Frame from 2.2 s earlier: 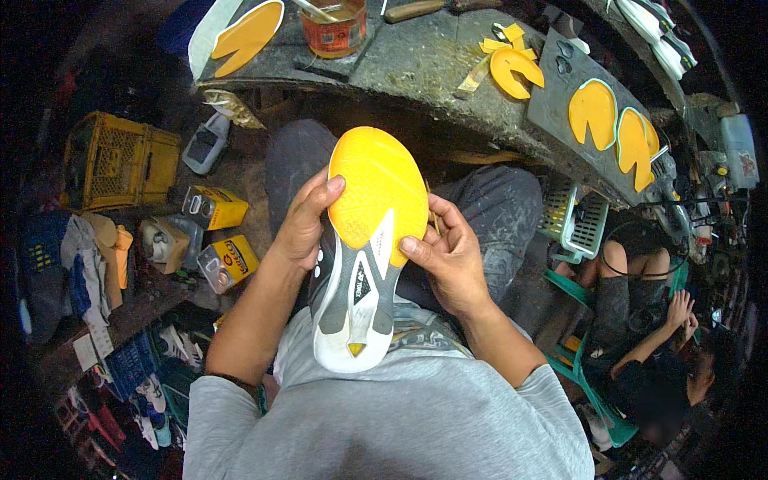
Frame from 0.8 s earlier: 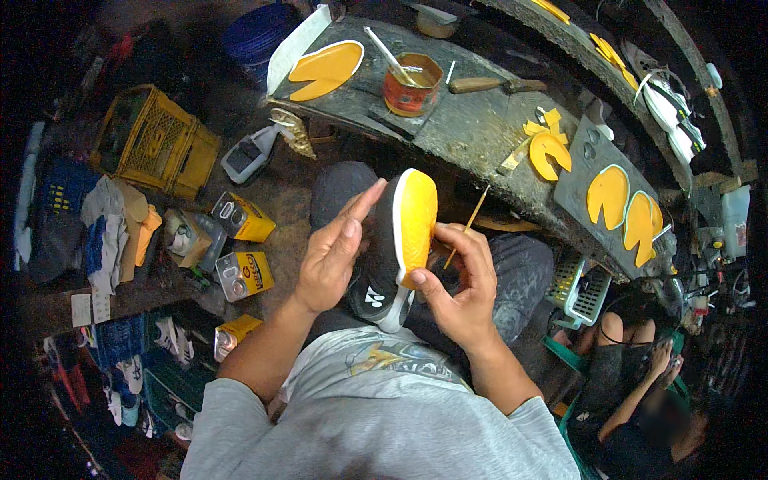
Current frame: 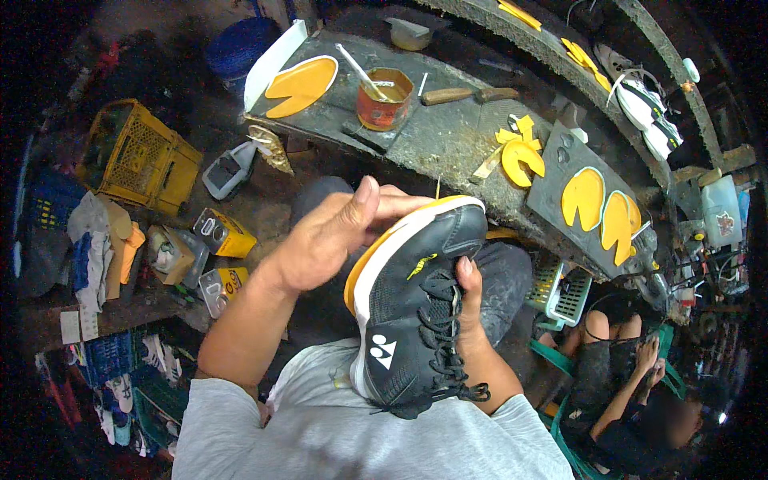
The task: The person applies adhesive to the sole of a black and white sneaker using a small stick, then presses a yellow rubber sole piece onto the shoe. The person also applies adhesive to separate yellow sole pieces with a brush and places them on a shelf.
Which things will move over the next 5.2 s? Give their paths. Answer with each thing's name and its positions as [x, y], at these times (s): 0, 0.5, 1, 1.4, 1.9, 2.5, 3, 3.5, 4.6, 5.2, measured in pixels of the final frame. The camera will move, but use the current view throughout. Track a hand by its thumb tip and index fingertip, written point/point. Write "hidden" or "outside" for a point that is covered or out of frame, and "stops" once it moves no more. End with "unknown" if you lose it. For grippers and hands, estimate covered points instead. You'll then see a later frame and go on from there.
black and white sneaker: [414, 306] [434, 316] [439, 322] [449, 333] [459, 338] [451, 351] [446, 357] [425, 329] [363, 329] [425, 385]
yellow forefoot sole piece with white rim: [382, 242] [437, 250] [454, 250] [467, 270] [480, 280] [475, 292] [482, 295] [453, 244] [363, 247] [439, 323]
thin wooden stick: [438, 190] [460, 199] [480, 219] [482, 234] [513, 247] [497, 255] [500, 249] [498, 235] [480, 269] [601, 368]
left hand: [381, 183]/[437, 208] [378, 221]/[458, 215] [459, 299]/[460, 225] [449, 322]/[443, 256] [446, 331]/[460, 271] [467, 346]/[483, 255] [475, 351]/[497, 270] [432, 300]/[452, 229] [287, 256]/[329, 203] [378, 386]/[429, 306]
right hand: [464, 258]/[415, 225] [489, 263]/[436, 225] [512, 268]/[455, 237] [510, 280]/[472, 249] [527, 302]/[488, 259] [491, 314]/[453, 280] [487, 321]/[447, 284] [460, 298]/[449, 261] [470, 295]/[472, 245] [641, 414]/[604, 371]

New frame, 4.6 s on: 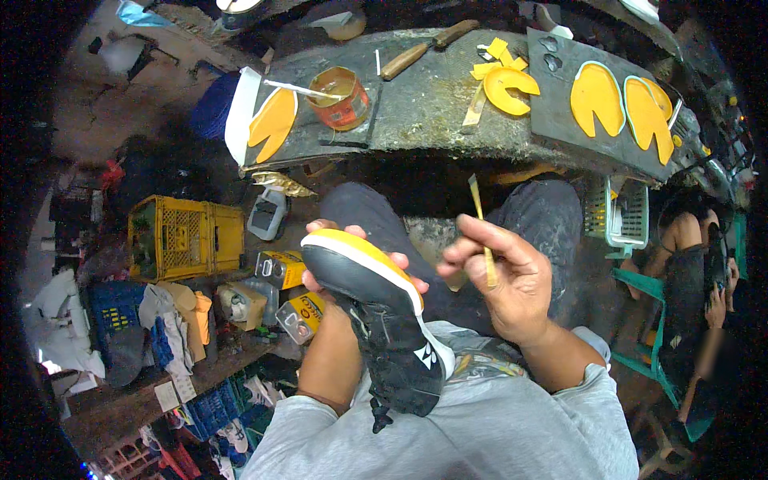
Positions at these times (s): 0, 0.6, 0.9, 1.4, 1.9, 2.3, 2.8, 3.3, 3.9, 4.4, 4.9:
black and white sneaker: [384, 326] [397, 386] [401, 386] [406, 381] [405, 378] [423, 359] [412, 346] [435, 372] [425, 372] [422, 378] [424, 368]
yellow forefoot sole piece with white rim: [360, 250] [393, 321] [390, 313] [395, 310] [395, 309] [434, 280] [414, 261] [465, 294] [458, 285] [457, 294] [461, 283]
thin wooden stick: [482, 230] [582, 379] [548, 407] [534, 408] [533, 400] [636, 304] [613, 243] [599, 312] [602, 261] [519, 230] [621, 228]
left hand: [296, 282]/[310, 224] [362, 389]/[370, 308] [372, 378]/[371, 305] [375, 377]/[375, 304] [375, 376]/[375, 304] [421, 344]/[451, 258] [381, 320]/[427, 235] [458, 350]/[507, 269] [435, 358]/[488, 256] [447, 331]/[471, 275] [433, 315]/[463, 267]
right hand: [477, 264]/[467, 207] [661, 445]/[586, 385] [575, 433]/[518, 389] [542, 439]/[492, 377] [543, 435]/[493, 373] [670, 354]/[612, 270] [648, 259]/[593, 209] [537, 333]/[522, 314] [538, 367]/[540, 257] [482, 321]/[479, 269] [546, 327]/[578, 158]

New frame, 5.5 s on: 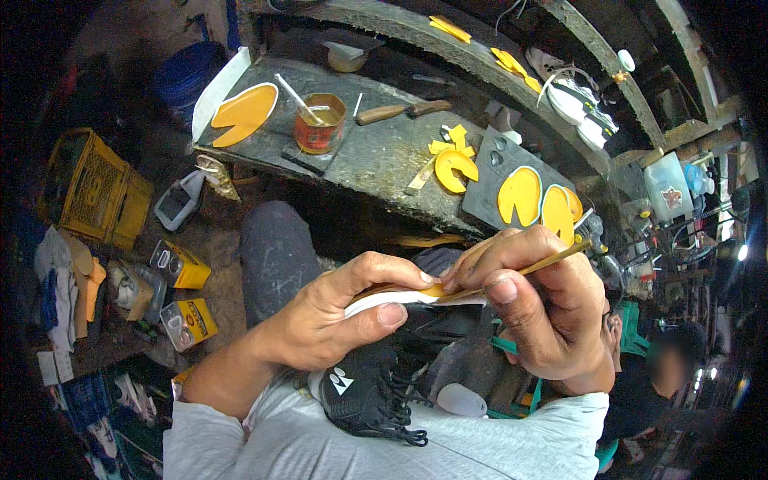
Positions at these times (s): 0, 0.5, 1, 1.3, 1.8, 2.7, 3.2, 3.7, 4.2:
black and white sneaker: [382, 366] [378, 366] [397, 363] [388, 361] [376, 361] [338, 341] [330, 345] [285, 340] [288, 336]
yellow forefoot sole piece with white rim: [414, 294] [395, 296] [403, 300] [386, 292] [378, 293] [334, 268] [314, 270] [262, 269] [270, 270]
thin wooden stick: [510, 272] [498, 272] [502, 266] [494, 269] [506, 273] [397, 244] [374, 246] [322, 283] [361, 266]
left hand: [399, 319]/[424, 283] [396, 319]/[420, 285] [372, 328]/[394, 291] [352, 313]/[368, 281] [327, 311]/[341, 271] [269, 302]/[280, 246] [260, 316]/[284, 234] [189, 260]/[220, 209] [198, 261]/[238, 209]
right hand: [474, 288]/[471, 278] [463, 288]/[459, 285] [483, 278]/[464, 282] [480, 277]/[453, 282] [495, 275]/[465, 277] [354, 320]/[383, 268] [361, 301]/[357, 268] [311, 310]/[306, 294] [345, 330]/[337, 254]

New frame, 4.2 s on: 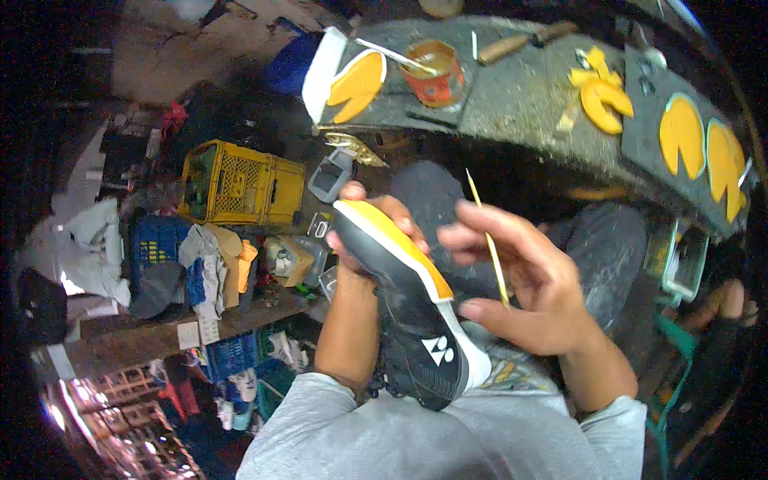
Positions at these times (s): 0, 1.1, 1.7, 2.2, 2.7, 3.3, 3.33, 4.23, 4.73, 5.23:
black and white sneaker: [410, 312] [415, 323] [412, 329] [408, 329] [402, 330] [405, 323] [404, 323] [418, 244] [479, 154] [434, 147]
yellow forefoot sole piece with white rim: [394, 242] [394, 243] [388, 257] [385, 259] [387, 264] [391, 255] [390, 255] [404, 165] [383, 185] [357, 184]
thin wooden stick: [488, 238] [475, 286] [498, 311] [499, 316] [491, 340] [487, 328] [487, 328] [539, 295] hidden hidden
left hand: [316, 241]/[348, 184] [342, 288]/[376, 220] [319, 274]/[345, 211] [307, 263]/[329, 206] [304, 263]/[324, 209] [314, 245]/[336, 197] [314, 244]/[336, 198] [321, 158]/[345, 134] [300, 119]/[361, 82] [286, 129]/[341, 102]
right hand: [463, 316]/[460, 223] [433, 284]/[418, 279] [470, 319]/[457, 306] [479, 318]/[465, 314] [468, 345]/[462, 335] [462, 337]/[463, 323] [461, 336]/[462, 322] [476, 383]/[510, 290] [591, 257]/[587, 187] [561, 198]/[532, 166]

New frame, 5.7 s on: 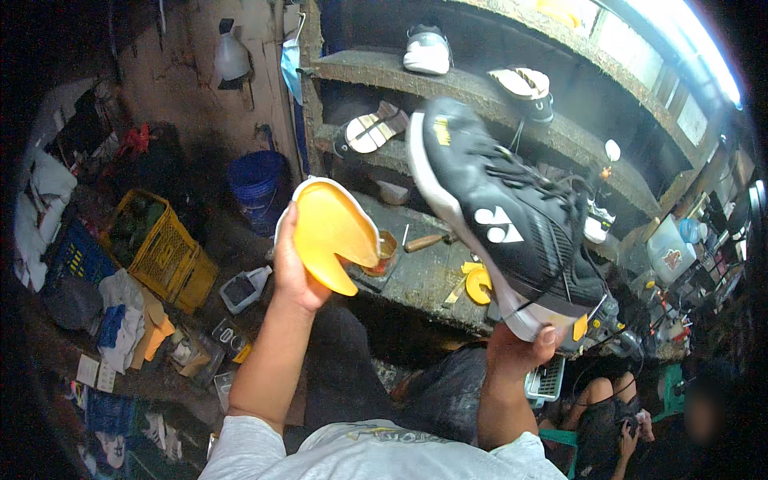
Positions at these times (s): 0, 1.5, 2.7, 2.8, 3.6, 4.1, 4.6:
black and white sneaker: [504, 222] hidden hidden hidden hidden [530, 94] [530, 94]
thin wooden stick: hidden [492, 330] [433, 269] stops
yellow horseshoe-shaped heel piece: [478, 284] [478, 284] [507, 292] stops
darker yellow heel piece: [586, 295] [586, 295] [586, 295] [586, 295] [580, 295] [571, 299] [564, 308]
left hand: [289, 204]/[325, 197] [308, 206]/[300, 194] [405, 320]/[406, 315] [421, 325]/[423, 320] [482, 313]/[482, 302] [455, 308]/[454, 302] [407, 292]/[411, 314]
right hand: [545, 332]/[560, 292] [501, 325]/[483, 330] [507, 297]/[519, 285] [520, 299]/[535, 289] [587, 301]/[589, 305] [592, 295]/[593, 298] [591, 321]/[585, 325]

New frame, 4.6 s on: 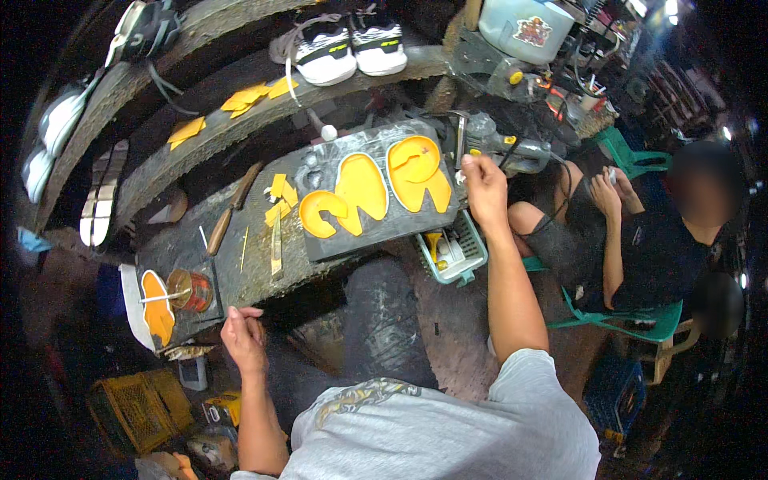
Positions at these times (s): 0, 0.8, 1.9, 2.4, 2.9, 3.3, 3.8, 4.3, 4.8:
yellow horseshoe-shaped heel piece: [320, 212] [320, 212] [176, 391] [194, 362] [207, 355] [202, 357] [209, 338] stops
flat wooden glue brush: [276, 244] [276, 244] [276, 244] [286, 248] [196, 264] [185, 275] [179, 272] [181, 333] [187, 333]
left hand: [231, 307]/[258, 313] [266, 320]/[274, 317] [164, 400]/[162, 366] [170, 365]/[176, 332] [174, 362]/[183, 332] [174, 372]/[179, 343] [180, 359]/[191, 333] [175, 356]/[182, 329] [176, 358]/[185, 329]
right hand: [464, 160]/[462, 166] [425, 133]/[432, 126] [248, 180]/[263, 185] [286, 237]/[313, 224] [203, 245]/[202, 233] [192, 276]/[187, 266] [187, 268]/[185, 258] [192, 331]/[188, 317] [200, 323]/[189, 312]

